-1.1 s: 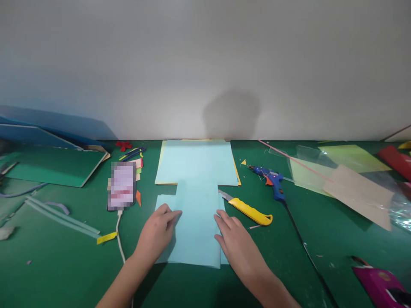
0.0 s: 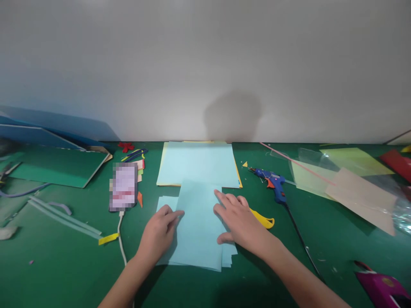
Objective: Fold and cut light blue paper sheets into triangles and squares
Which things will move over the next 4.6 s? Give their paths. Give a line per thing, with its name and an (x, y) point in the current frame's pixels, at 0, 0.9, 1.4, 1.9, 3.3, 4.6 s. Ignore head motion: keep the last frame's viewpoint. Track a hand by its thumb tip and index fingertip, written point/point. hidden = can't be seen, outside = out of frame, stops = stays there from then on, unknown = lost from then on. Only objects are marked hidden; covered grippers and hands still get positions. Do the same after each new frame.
yellow utility knife: (260, 219) (260, 219) (260, 219) (243, 207) (236, 234) (238, 237)
light blue paper sheet: (198, 223) (187, 209) (187, 209) (174, 194) (171, 193) (179, 214)
left hand: (175, 216)/(184, 212) (168, 209)/(173, 207) (169, 212)/(172, 207) (152, 200)/(157, 195) (157, 200)/(156, 194) (206, 224)/(207, 207)
right hand: (218, 239)/(219, 217) (211, 242)/(205, 219) (216, 229)/(212, 209) (244, 209)/(236, 196) (246, 242)/(230, 231) (242, 243)/(226, 235)

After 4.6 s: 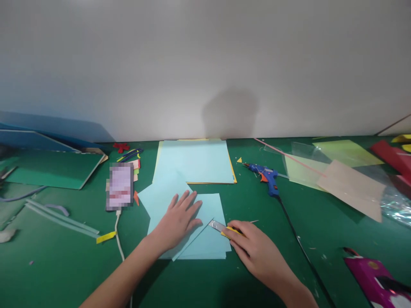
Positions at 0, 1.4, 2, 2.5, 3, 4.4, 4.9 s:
yellow utility knife: (231, 231) (232, 236) (229, 226) (225, 222) (228, 227) (229, 227) (235, 227)
light blue paper sheet: (175, 212) (175, 218) (175, 219) (174, 219) (180, 233) stops
left hand: (200, 220)/(202, 204) (202, 225)/(203, 205) (203, 226)/(200, 202) (202, 225)/(198, 202) (189, 215)/(193, 205) (193, 218)/(185, 198) (190, 213)/(184, 197)
right hand: (235, 237)/(220, 230) (237, 241)/(224, 232) (232, 231)/(219, 222) (228, 227)/(216, 219) (233, 233)/(219, 226) (232, 235)/(219, 227) (239, 233)/(224, 227)

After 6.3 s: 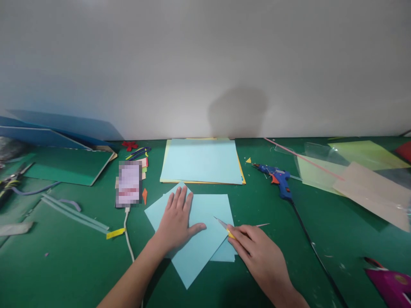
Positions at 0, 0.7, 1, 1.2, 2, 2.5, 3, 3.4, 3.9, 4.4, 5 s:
yellow utility knife: (231, 234) (228, 227) (222, 219) (219, 215) (214, 208) (211, 211) (205, 205) (201, 199) (207, 198) (240, 175) (249, 180)
left hand: (205, 224)/(192, 193) (205, 224)/(193, 194) (205, 225)/(194, 193) (205, 225)/(193, 191) (200, 217)/(191, 193) (195, 213)/(189, 192) (195, 213)/(188, 191) (195, 213)/(187, 191) (194, 213)/(186, 190) (194, 211)/(187, 192) (192, 208)/(185, 190)
right hand: (234, 236)/(225, 227) (233, 230)/(225, 221) (226, 220)/(222, 214) (223, 217)/(218, 210) (216, 209)/(212, 204) (214, 213)/(210, 206) (207, 206)/(204, 200) (202, 201)/(200, 195) (209, 200)/(206, 194) (243, 177)/(240, 172) (213, 235)/(210, 210)

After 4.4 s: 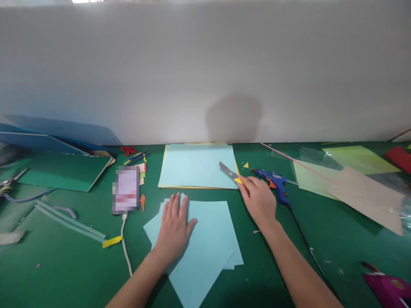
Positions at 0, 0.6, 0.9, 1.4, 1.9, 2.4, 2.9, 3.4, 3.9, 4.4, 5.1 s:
yellow utility knife: (239, 181) (247, 185) stops
light blue paper sheet: (189, 246) (190, 246) (190, 247) (190, 248) (190, 248) (190, 248) (191, 249) (200, 225) (196, 243) stops
left hand: (193, 217)/(186, 198) (191, 214)/(184, 196) (192, 214)/(182, 196) (190, 213)/(182, 195) (179, 210)/(185, 199) (188, 211)/(179, 192) (180, 210)/(185, 199) (174, 204)/(174, 199) (176, 220)/(171, 196) (178, 218)/(174, 207) (171, 188)/(163, 175)
right hand: (241, 182)/(239, 177) (213, 242)/(210, 216) (211, 251)/(207, 221) (216, 258)/(212, 222) (218, 259)/(217, 221) (217, 259)/(213, 232) (219, 260)/(215, 230) (234, 223)/(237, 207) (229, 233)/(230, 209) (227, 228)/(226, 204) (215, 226)/(215, 206)

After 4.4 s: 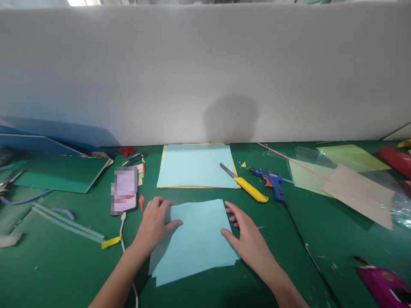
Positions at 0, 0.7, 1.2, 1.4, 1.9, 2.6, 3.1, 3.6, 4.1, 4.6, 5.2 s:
light blue paper sheet: (195, 240) (194, 242) (194, 242) (194, 242) (194, 242) (195, 241) (195, 241) (195, 243) (195, 243) (199, 238) (202, 218)
stack of small light blue sheets: (195, 239) (195, 239) (195, 239) (195, 239) (195, 239) (195, 239) (195, 240) (195, 241) (195, 241) (197, 237) (203, 220)
left hand: (177, 218)/(173, 207) (170, 188)/(162, 175) (172, 186)/(170, 179) (166, 182)/(170, 177) (164, 181)/(161, 169) (195, 225)/(194, 202) (196, 231)/(196, 204) (197, 233)/(195, 209) (197, 233)/(197, 204) (192, 218)/(194, 200) (189, 201)/(186, 203)
right hand: (225, 227)/(224, 204) (213, 225)/(213, 205) (211, 201)/(207, 187) (210, 194)/(205, 184) (209, 186)/(205, 179) (214, 188)/(210, 181) (213, 222)/(212, 199) (213, 220)/(219, 190) (214, 226)/(215, 195) (220, 213)/(229, 189) (231, 205)/(237, 191)

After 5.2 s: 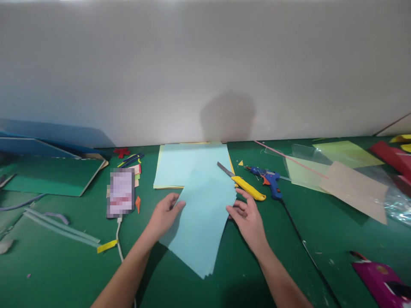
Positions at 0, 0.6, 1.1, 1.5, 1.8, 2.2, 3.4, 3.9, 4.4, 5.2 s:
light blue paper sheet: (200, 219) (208, 224) (206, 237) (205, 239) (205, 239) (205, 238) (204, 229) (206, 228) (217, 254) (217, 249)
stack of small light blue sheets: (200, 221) (208, 225) (206, 238) (205, 241) (205, 243) (205, 245) (189, 276) stops
left hand: (185, 201)/(183, 204) (189, 200)/(187, 195) (183, 203)/(179, 192) (180, 204)/(176, 199) (180, 202)/(177, 197) (180, 202)/(175, 196) (184, 202)/(185, 206) (190, 209)/(183, 210) (200, 227)/(192, 226) (201, 234)/(195, 228)
right hand: (228, 205)/(234, 190) (221, 210)/(216, 200) (217, 206)/(218, 202) (217, 201)/(218, 208) (219, 203)/(218, 194) (220, 204)/(222, 207) (214, 218)/(203, 215) (216, 220)/(204, 210) (202, 229)/(209, 233) (204, 228)/(206, 220)

